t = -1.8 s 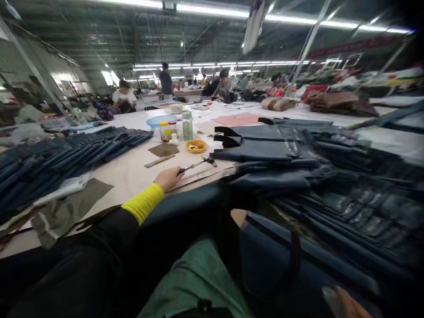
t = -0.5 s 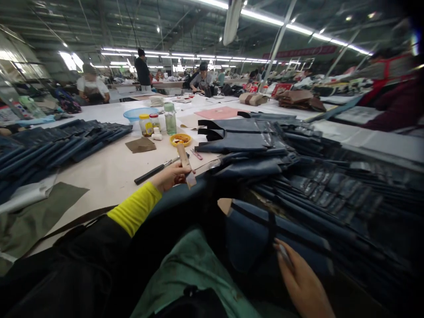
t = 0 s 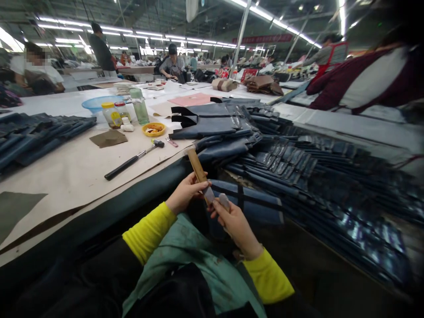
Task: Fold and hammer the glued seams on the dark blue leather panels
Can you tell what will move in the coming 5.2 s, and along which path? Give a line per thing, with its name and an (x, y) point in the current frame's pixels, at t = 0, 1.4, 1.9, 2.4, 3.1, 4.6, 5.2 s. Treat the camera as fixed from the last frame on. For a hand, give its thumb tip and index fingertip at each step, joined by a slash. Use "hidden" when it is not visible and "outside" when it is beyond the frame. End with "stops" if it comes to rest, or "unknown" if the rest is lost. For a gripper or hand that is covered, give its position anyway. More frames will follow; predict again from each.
long wooden-handled scraper: (200, 175) (221, 206) (228, 205) (231, 209) (231, 209) (231, 211) (231, 214)
short round-tipped scraper: (224, 206) (249, 214) (257, 213) (250, 218) (247, 220) (250, 219) (255, 220)
left hand: (209, 183)/(207, 174) (208, 204)/(211, 198) (199, 206)/(205, 202) (218, 216)/(222, 207) (213, 215)/(219, 203) (219, 218)/(217, 209) (218, 221)/(217, 209)
right hand: (214, 203)/(211, 205) (242, 198)/(241, 201) (249, 198)/(248, 198) (242, 206)/(238, 202) (241, 210)/(237, 201) (247, 207)/(240, 199) (246, 207)/(241, 203)

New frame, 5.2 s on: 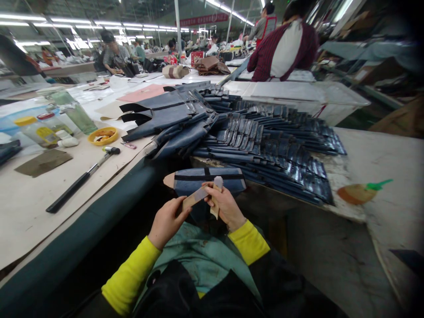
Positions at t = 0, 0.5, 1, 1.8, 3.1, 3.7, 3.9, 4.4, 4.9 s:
long wooden-handled scraper: (191, 201) (187, 192) (186, 197) (185, 203) (182, 207) (184, 209) (186, 212) stops
short round-tipped scraper: (217, 197) (221, 209) (214, 219) (209, 223) (204, 232) (205, 232) (203, 233) (201, 233) (201, 229)
left hand: (188, 210)/(186, 199) (168, 190)/(167, 184) (167, 187)/(168, 183) (170, 188)/(172, 177) (176, 189)/(177, 182) (178, 190)/(178, 179) (181, 192)/(181, 182) (183, 191)/(181, 191) (177, 189)/(183, 185)
right hand: (206, 188)/(204, 186) (213, 197)/(212, 196) (204, 205)/(201, 207) (198, 216)/(198, 212) (195, 218)/(192, 231) (194, 218)/(195, 232) (193, 219)/(192, 233) (190, 226)/(186, 237) (190, 224)/(188, 236)

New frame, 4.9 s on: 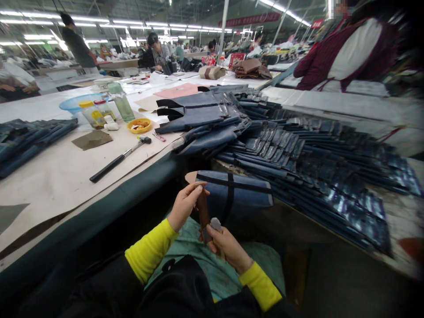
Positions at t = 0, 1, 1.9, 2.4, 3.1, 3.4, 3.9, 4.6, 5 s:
short round-tipped scraper: (217, 233) (224, 225) (221, 228) (221, 227) (219, 229) stops
left hand: (203, 187)/(207, 185) (207, 196)/(212, 189) (208, 194)/(210, 197) (201, 190)/(211, 192) (208, 195)/(208, 195) (208, 195)/(207, 196) (214, 203)/(213, 203) (203, 188)/(207, 190) (207, 192)/(207, 189)
right hand: (207, 224)/(202, 236) (211, 222)/(209, 218) (209, 225)/(211, 227) (210, 225)/(212, 228) (210, 226)/(209, 228) (210, 226)/(209, 228) (210, 225)/(213, 232) stops

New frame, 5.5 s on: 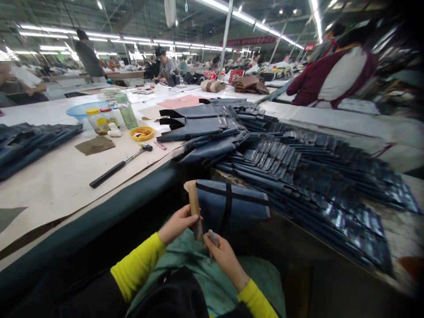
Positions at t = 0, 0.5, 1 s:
long wooden-handled scraper: (195, 210) (147, 185) (107, 165)
short round-tipped scraper: (214, 239) (231, 236) (287, 212)
right hand: (205, 236)/(202, 242) (222, 233)/(216, 235) (276, 207)/(273, 207)

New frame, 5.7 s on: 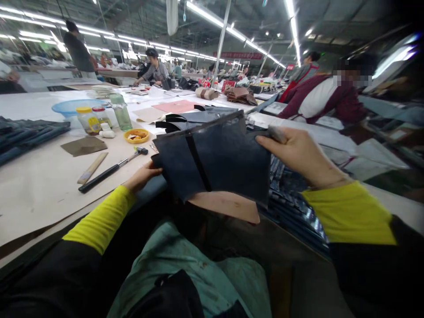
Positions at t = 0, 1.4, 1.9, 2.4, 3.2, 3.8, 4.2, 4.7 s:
short round-tipped scraper: (278, 136) (273, 210) (263, 204) (262, 239) (258, 210) (247, 205) (235, 203) (228, 202)
dark blue leather panel with black strips: (211, 163) (223, 204) (222, 204) (220, 204) (219, 202) (218, 200) (218, 201) (222, 209)
left hand: (165, 170)/(166, 160) (248, 216)/(258, 205) (247, 212)/(253, 205) (254, 214)/(259, 207) (249, 215)/(255, 210) (240, 213)/(248, 205) (228, 209)/(233, 204) (218, 210)/(223, 200)
right hand: (259, 140)/(265, 146) (266, 206)/(262, 204) (256, 198)/(251, 200) (257, 228)/(253, 227) (262, 216)/(256, 207) (249, 211)/(244, 203) (238, 209)/(232, 200) (231, 209)/(228, 201)

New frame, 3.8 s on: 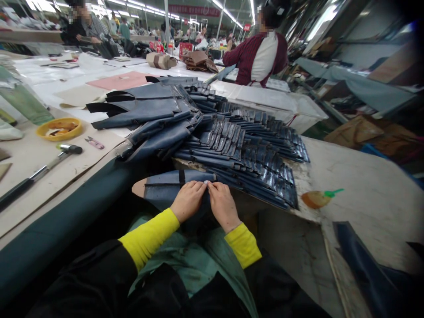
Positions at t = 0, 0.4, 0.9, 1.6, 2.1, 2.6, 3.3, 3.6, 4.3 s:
short round-tipped scraper: (209, 185) (197, 186) (190, 188) (187, 188) (183, 183) (183, 182) (160, 187) (148, 188) (183, 187)
dark blue leather panel with black strips: (179, 188) (179, 189) (184, 196) (182, 197) (182, 193) (182, 197) (179, 191) (178, 190) (181, 198)
left hand: (202, 195)/(209, 185) (190, 195)/(195, 188) (179, 200)/(184, 187) (178, 195)/(182, 191) (179, 195)/(184, 188) (173, 197)/(176, 187) (155, 197)/(159, 188) (145, 197)/(147, 187) (153, 196)/(157, 185)
right hand: (211, 191)/(206, 183) (200, 192)/(194, 184) (194, 194)/(190, 185) (190, 191)/(186, 188) (187, 186)/(183, 182) (186, 188)/(182, 181) (164, 192)/(160, 185) (152, 193)/(148, 186) (186, 192)/(182, 185)

